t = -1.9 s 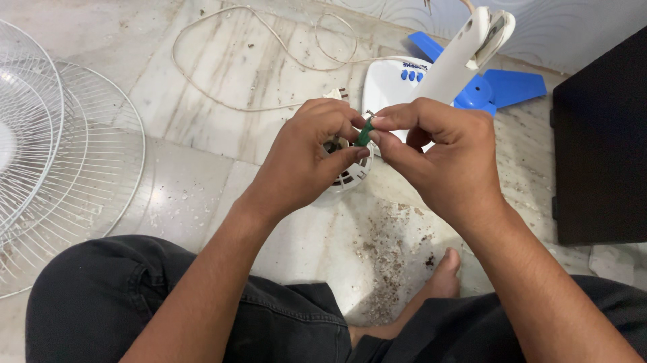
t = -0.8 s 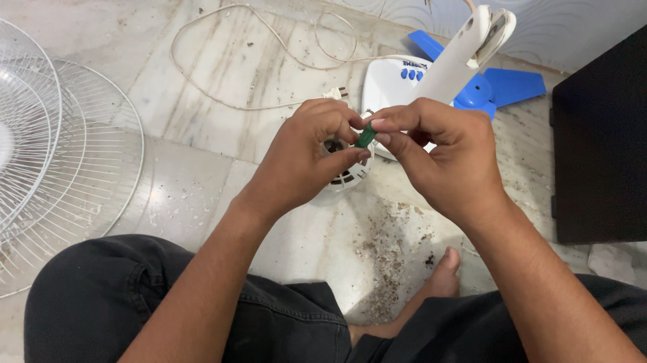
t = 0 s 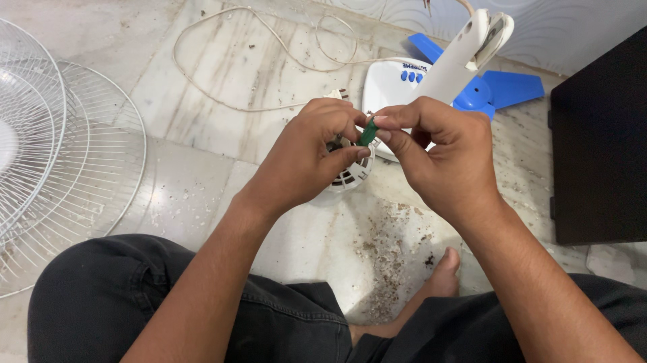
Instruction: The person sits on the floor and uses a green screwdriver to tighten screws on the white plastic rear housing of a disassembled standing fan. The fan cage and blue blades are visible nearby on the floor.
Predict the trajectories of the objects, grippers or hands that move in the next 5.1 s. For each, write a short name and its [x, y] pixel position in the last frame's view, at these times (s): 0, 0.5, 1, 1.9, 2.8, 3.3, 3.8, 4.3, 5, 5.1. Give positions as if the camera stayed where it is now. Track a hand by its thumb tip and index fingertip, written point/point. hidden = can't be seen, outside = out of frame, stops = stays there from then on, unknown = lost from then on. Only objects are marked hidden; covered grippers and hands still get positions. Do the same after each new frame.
green screwdriver: [367, 135] [368, 135] [363, 141] [302, 11] [162, 21] [192, 31] outside [222, 10] outside [249, 41]
left hand: [366, 156]/[349, 148] [364, 154]/[354, 143] [373, 159]/[360, 145] [300, 36]/[309, 40] [172, 29]/[174, 37] [201, 37]/[201, 40] [225, 14]/[225, 13] [230, 21]/[236, 31] [272, 2]/outside [290, 55]/[291, 52]
right hand: [378, 128]/[382, 125] [382, 134]/[391, 126] [372, 135]/[388, 130] [350, 45]/[353, 20] [217, 47]/[221, 54] [230, 26]/[236, 28] [246, 25]/[246, 21] [238, 30]/[247, 36] [275, 7]/outside [296, 53]/[295, 35]

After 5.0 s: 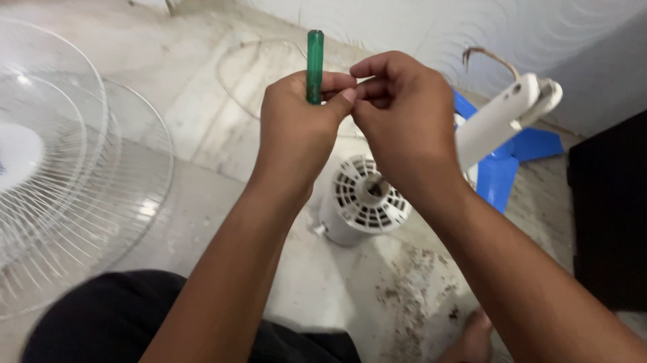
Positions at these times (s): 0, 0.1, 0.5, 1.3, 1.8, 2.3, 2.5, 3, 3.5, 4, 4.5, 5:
green screwdriver: [314, 77] [324, 126] [328, 149] [306, 157] [313, 158] [342, 149] [365, 169] [371, 173] [312, 185] [346, 174] [352, 192] [325, 164]
left hand: [349, 94]/[348, 89] [362, 141]/[361, 136] [334, 156]/[352, 154] [307, 152]/[317, 144] [312, 153]/[322, 145] [351, 164]/[350, 138] [373, 183]/[373, 160] [377, 190]/[374, 171] [323, 193]/[316, 165] [354, 182]/[350, 153] [356, 199]/[357, 169] [333, 175]/[332, 148]
right hand: [352, 99]/[356, 74] [370, 143]/[371, 127] [385, 208]/[382, 196] [360, 223]/[356, 213] [360, 227]/[355, 215] [429, 166]/[433, 150] [408, 179]/[411, 136] [405, 191]/[400, 155] [432, 179]/[426, 153] [432, 190]/[426, 165] [435, 177]/[429, 150] [414, 156]/[401, 135]

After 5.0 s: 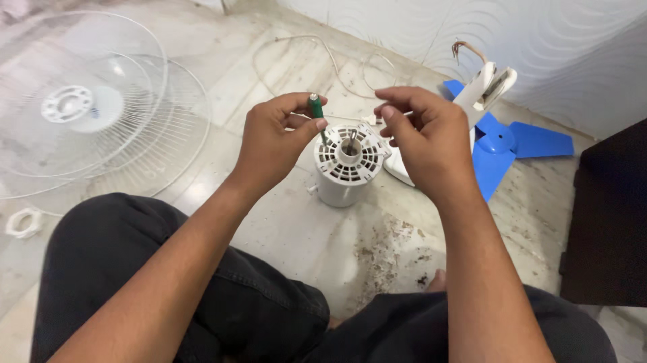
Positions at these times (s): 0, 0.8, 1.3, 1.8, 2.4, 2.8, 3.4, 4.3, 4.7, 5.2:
green screwdriver: [317, 114] [338, 121] [348, 126] [348, 130] [349, 132] [350, 131] [351, 133] [353, 135] [354, 133] [357, 131]
left hand: [322, 124]/[324, 103] [343, 131]/[347, 116] [347, 137]/[350, 118] [346, 140]/[350, 125] [346, 141]/[350, 128] [346, 141]/[351, 127] [350, 146]/[352, 130] [352, 149]/[350, 138] [346, 145]/[355, 134] [346, 143]/[353, 134]
right hand: [385, 110]/[377, 93] [348, 128]/[344, 108] [359, 123]/[359, 110] [356, 127]/[356, 115] [359, 128]/[359, 116] [360, 129]/[360, 117] [359, 127]/[364, 121] [362, 130]/[368, 126] [365, 133]/[371, 123] [360, 151]/[360, 143]

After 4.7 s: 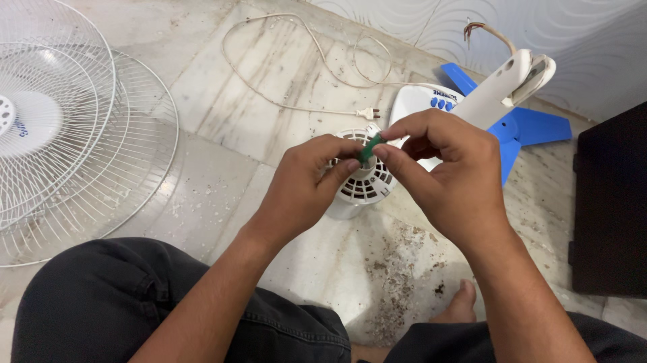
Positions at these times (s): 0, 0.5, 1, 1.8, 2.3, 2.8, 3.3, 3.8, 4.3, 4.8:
green screwdriver: [368, 150] [369, 146] [362, 140] [331, 126] [330, 121] [322, 122] [309, 118] [311, 116] stops
white fan motor housing: [360, 177] [360, 177] [356, 183] [356, 184] [357, 180] [361, 176] [367, 165] [371, 167] [369, 168] [357, 174]
left hand: [357, 164]/[366, 148] [357, 162]/[364, 148] [355, 157]/[363, 146] [332, 141]/[341, 136] [333, 137]/[343, 133] [329, 132]/[335, 125] [316, 127]/[322, 115] [318, 126]/[323, 119] [320, 126]/[325, 118] [324, 126]/[330, 118]
right hand: [383, 152]/[390, 139] [370, 165]/[368, 154] [368, 152]/[374, 156] [360, 149]/[379, 160] [364, 144]/[383, 155] [380, 133]/[393, 150] [400, 126]/[399, 142] [409, 126]/[410, 145] [399, 127]/[403, 146] [367, 140]/[376, 144]

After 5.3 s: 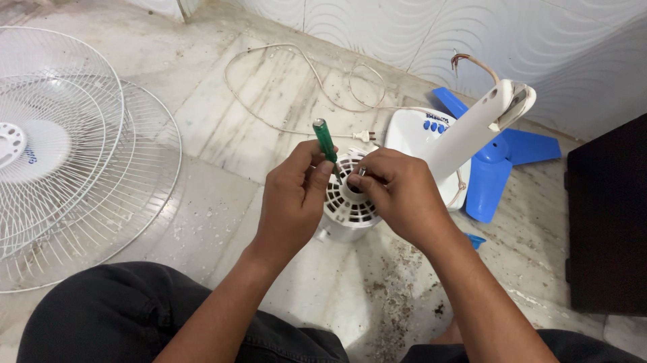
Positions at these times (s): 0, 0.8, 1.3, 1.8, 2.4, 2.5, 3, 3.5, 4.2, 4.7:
green screwdriver: [327, 144] [314, 141] [372, 161] [398, 165] [397, 165] [401, 163] [386, 168] [380, 169] [375, 181] [377, 176]
left hand: [328, 162]/[332, 151] [317, 151]/[321, 135] [354, 177]/[356, 158] [315, 156]/[323, 146] [318, 163]/[324, 157] [322, 166]/[327, 160] [332, 172]/[343, 167] [337, 181]/[349, 171] [358, 201]/[358, 182] [353, 194]/[359, 185]
right hand: [352, 179]/[356, 174] [389, 152]/[381, 138] [373, 173]/[369, 157] [401, 173]/[400, 159] [397, 176]/[396, 161] [402, 171]/[403, 157] [384, 176]/[388, 160] [380, 179]/[376, 160] [376, 191]/[386, 172] [374, 188]/[384, 169]

